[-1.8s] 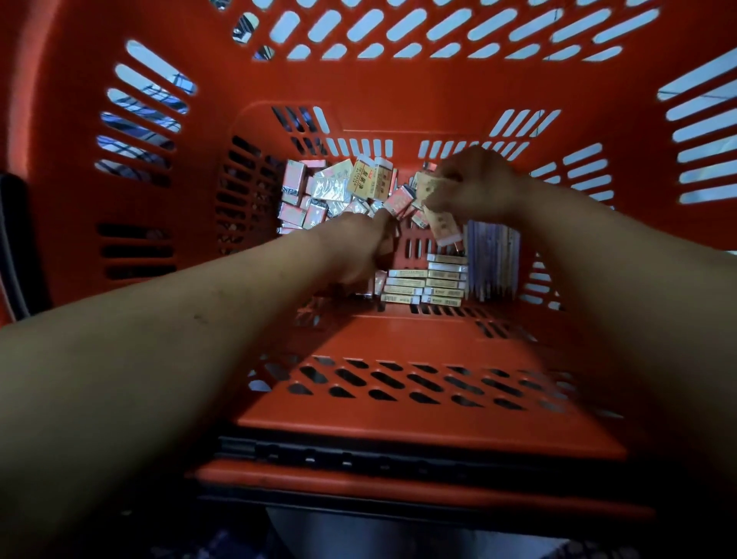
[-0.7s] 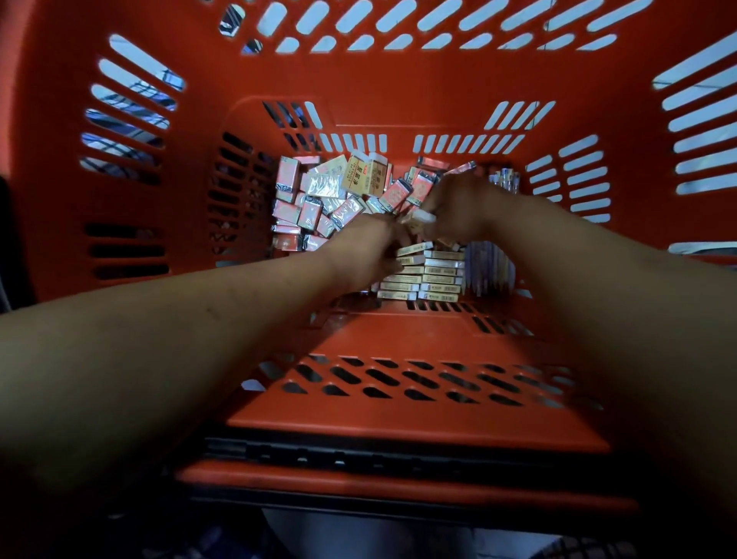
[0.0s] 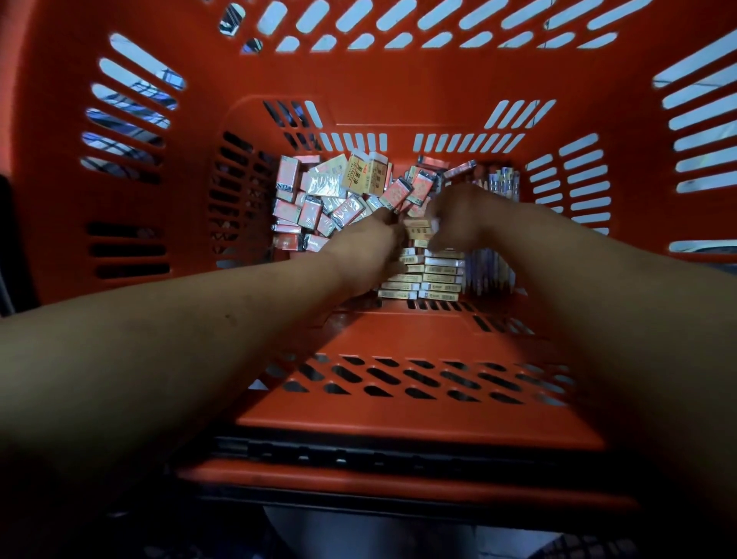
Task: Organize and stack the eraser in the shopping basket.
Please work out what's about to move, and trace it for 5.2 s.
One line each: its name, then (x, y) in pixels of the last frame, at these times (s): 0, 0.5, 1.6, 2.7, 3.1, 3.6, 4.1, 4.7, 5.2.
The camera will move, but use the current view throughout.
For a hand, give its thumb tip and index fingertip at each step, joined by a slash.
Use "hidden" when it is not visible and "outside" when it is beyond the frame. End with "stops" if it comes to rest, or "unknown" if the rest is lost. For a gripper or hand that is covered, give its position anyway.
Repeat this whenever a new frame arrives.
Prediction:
yellow-sleeved eraser: (419, 229) (424, 225) (436, 230) (393, 232) (404, 245) stops
left hand: (400, 268)/(399, 246) (395, 261)/(405, 250) (394, 262)/(408, 245) (371, 218)/(363, 214) (388, 241)/(397, 227) (393, 241)/(395, 236) (391, 242)/(394, 236) (401, 245)/(405, 237) (284, 228)/(281, 225)
right hand: (430, 247)/(435, 238) (436, 221)/(437, 227) (443, 215)/(448, 226) (404, 238)/(400, 234) (455, 187)/(455, 204) (457, 212)/(464, 207) (460, 188)/(462, 199) (451, 193)/(450, 208) (393, 213)/(391, 211)

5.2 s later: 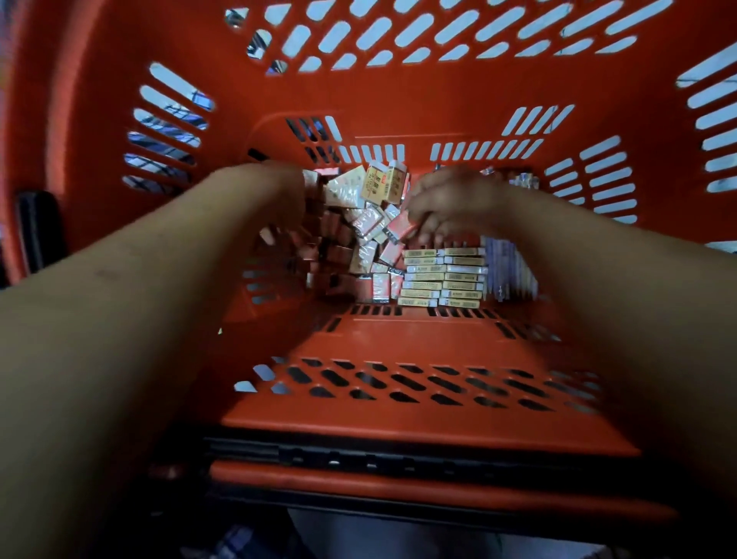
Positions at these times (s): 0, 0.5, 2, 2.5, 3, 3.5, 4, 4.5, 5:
left hand: (305, 239)/(302, 236) (317, 252)/(312, 244) (388, 321)/(364, 298) (364, 309)/(355, 307) (341, 256)/(327, 269) (344, 260)/(335, 281) (347, 248)/(332, 270) (361, 266)/(342, 269) (346, 254)/(335, 257)
right hand: (412, 221)/(409, 220) (363, 255)/(353, 250) (383, 260)/(367, 241) (363, 269)/(368, 253) (378, 225)/(361, 219) (360, 270)/(358, 269) (360, 239)/(363, 230) (370, 257)/(371, 249) (345, 219)/(337, 192)

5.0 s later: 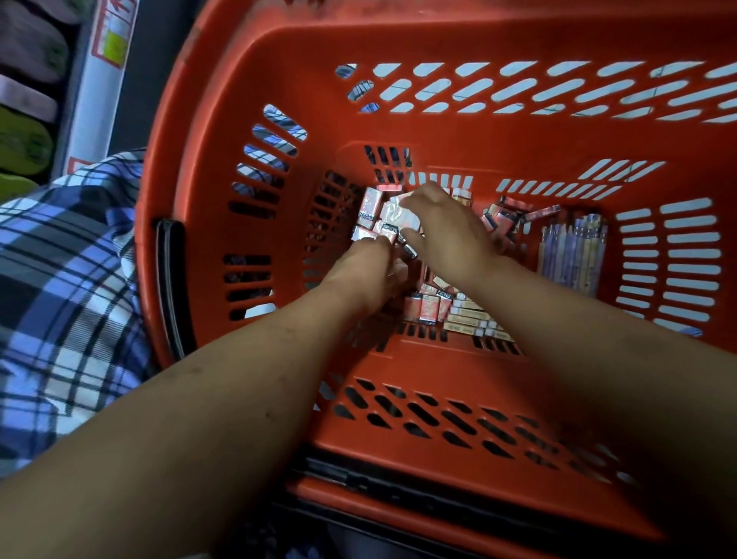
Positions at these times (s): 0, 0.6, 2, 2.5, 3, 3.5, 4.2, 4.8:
yellow-sleeved eraser: hidden hidden (518, 253) (516, 266) (512, 272) (515, 276) (520, 278) (523, 279)
yellow-sleeved eraser: hidden (403, 225) (498, 240) (505, 249) (511, 258) (517, 266) stops
yellow-sleeved eraser: (398, 269) (398, 276) (447, 273) (486, 294) (481, 286) (457, 271) (483, 273) (483, 275)
left hand: (402, 267)/(390, 267) (404, 272)/(385, 282) (442, 276)/(427, 271) (478, 296)/(486, 276) (477, 289)/(475, 273) (458, 272)/(451, 259) (474, 269)/(492, 252) (465, 282)/(491, 275)
right hand: (406, 233)/(403, 206) (424, 233)/(416, 202) (513, 244)/(526, 242) (524, 260)/(526, 263) (486, 262)/(515, 266) (506, 267)/(516, 269) (531, 273)/(524, 270) (535, 281)/(517, 268)

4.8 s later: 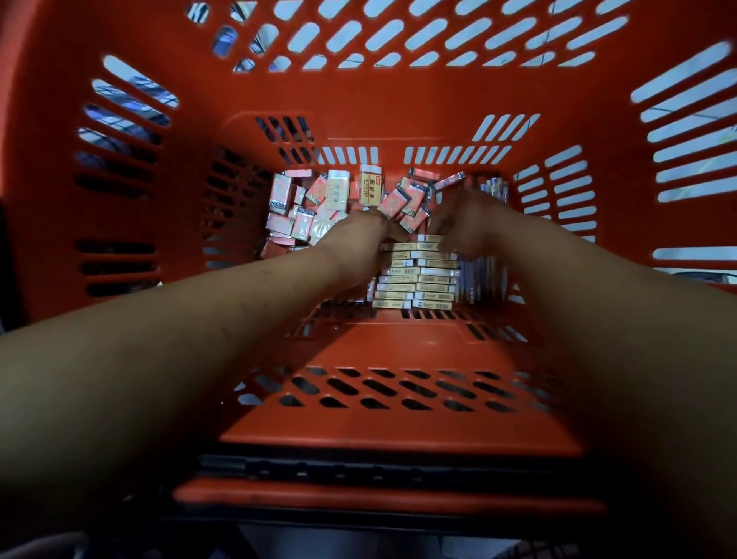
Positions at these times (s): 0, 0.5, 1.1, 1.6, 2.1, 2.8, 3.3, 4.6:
yellow-sleeved eraser: hidden hidden hidden hidden hidden (364, 239) (364, 247) (396, 243)
left hand: (382, 255)/(406, 246) (377, 255)/(391, 250) (384, 252)/(398, 248) (381, 248)/(407, 247) (372, 256)/(382, 252) (359, 265)/(359, 213) (360, 253)/(351, 232) (367, 235)/(370, 241)
right hand: (446, 248)/(430, 237) (448, 239)/(438, 235) (440, 220)/(438, 227) (443, 221)/(441, 228) (437, 228)/(433, 230) (440, 214)/(444, 229) (439, 220)/(437, 233) (460, 213)/(466, 228)

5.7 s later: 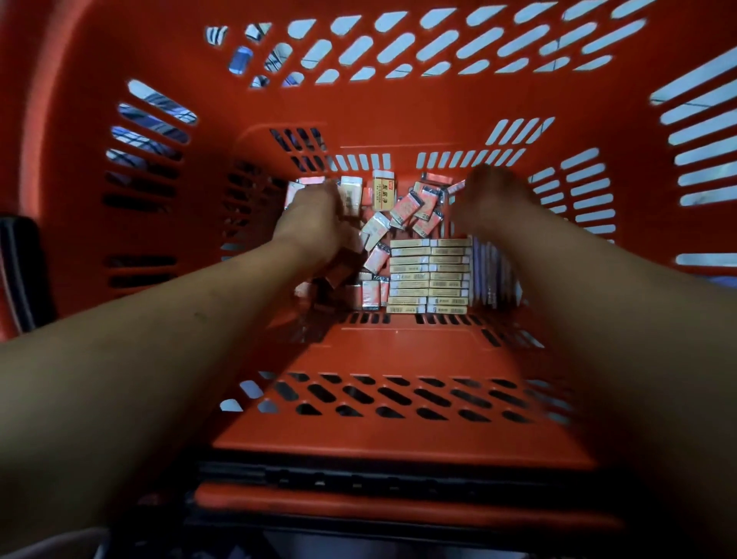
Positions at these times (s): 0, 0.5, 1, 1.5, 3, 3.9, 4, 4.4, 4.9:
yellow-sleeved eraser: (383, 191) (383, 193) (379, 194) (385, 187) hidden (379, 179) (381, 173) (361, 189) (392, 195)
pale yellow wrapped eraser: (350, 196) (350, 196) (350, 196) (350, 196) (344, 200) (323, 184) (324, 184) (328, 192) (343, 190)
pale yellow wrapped eraser: (374, 231) (374, 231) (374, 231) (365, 228) (364, 233) (361, 207) (361, 199) (366, 199) (394, 206)
pale yellow wrapped eraser: hidden (356, 240) (344, 250) (329, 227) hidden hidden hidden hidden hidden
left hand: (356, 238)/(342, 222) (349, 257)/(347, 224) (330, 255)/(334, 246) (326, 242)/(311, 228) (348, 199)/(337, 191) (341, 191)/(322, 186) (339, 197)/(332, 191) (361, 216)/(352, 194) (373, 216)/(365, 195)
right hand: (458, 201)/(468, 208) (387, 216)/(391, 169) (378, 196)/(387, 194) (384, 246)/(383, 234) (368, 247)/(370, 207) (355, 186)/(365, 189) (360, 178)/(370, 188) (366, 174)/(368, 190) (397, 199)/(396, 196)

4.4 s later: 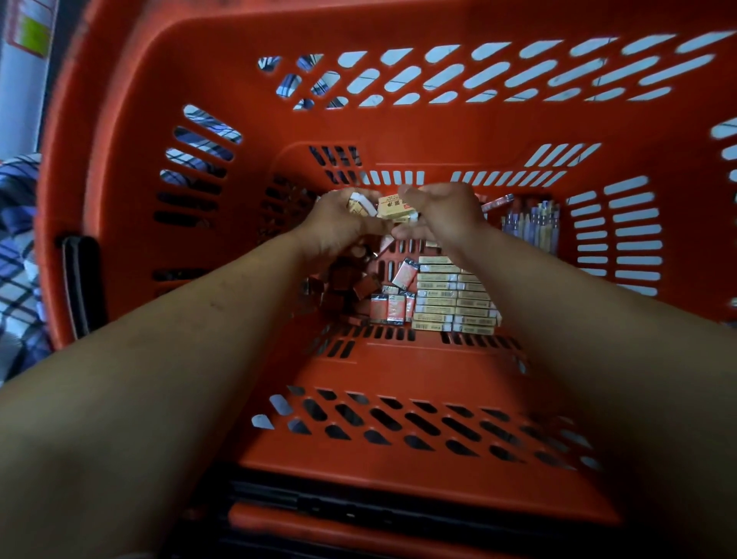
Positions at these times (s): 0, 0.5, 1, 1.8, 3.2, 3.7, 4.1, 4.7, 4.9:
yellow-sleeved eraser: (395, 204) (426, 211) (484, 233) (443, 218) (466, 217) (467, 209) (457, 202) (421, 211) (388, 220)
pale yellow wrapped eraser: (362, 205) (377, 204) (408, 227) (391, 217) hidden hidden hidden hidden hidden
pale yellow wrapped eraser: (400, 214) (427, 222) (436, 227) (448, 236) hidden hidden hidden hidden hidden
left hand: (393, 231)/(385, 208) (405, 231)/(398, 210) (417, 238)/(412, 240) (411, 225)/(407, 226) (384, 239)/(384, 236) (384, 244)/(385, 236) (385, 245)/(385, 237) (385, 249)/(386, 242) (393, 279)/(394, 287)
right hand: (401, 189)/(401, 205) (431, 215)/(429, 212) (479, 242)/(481, 241) (444, 228)/(449, 229) (455, 217)/(462, 216) (470, 206)/(479, 214) (455, 202)/(471, 200) (419, 204)/(433, 217) (383, 213)/(391, 224)

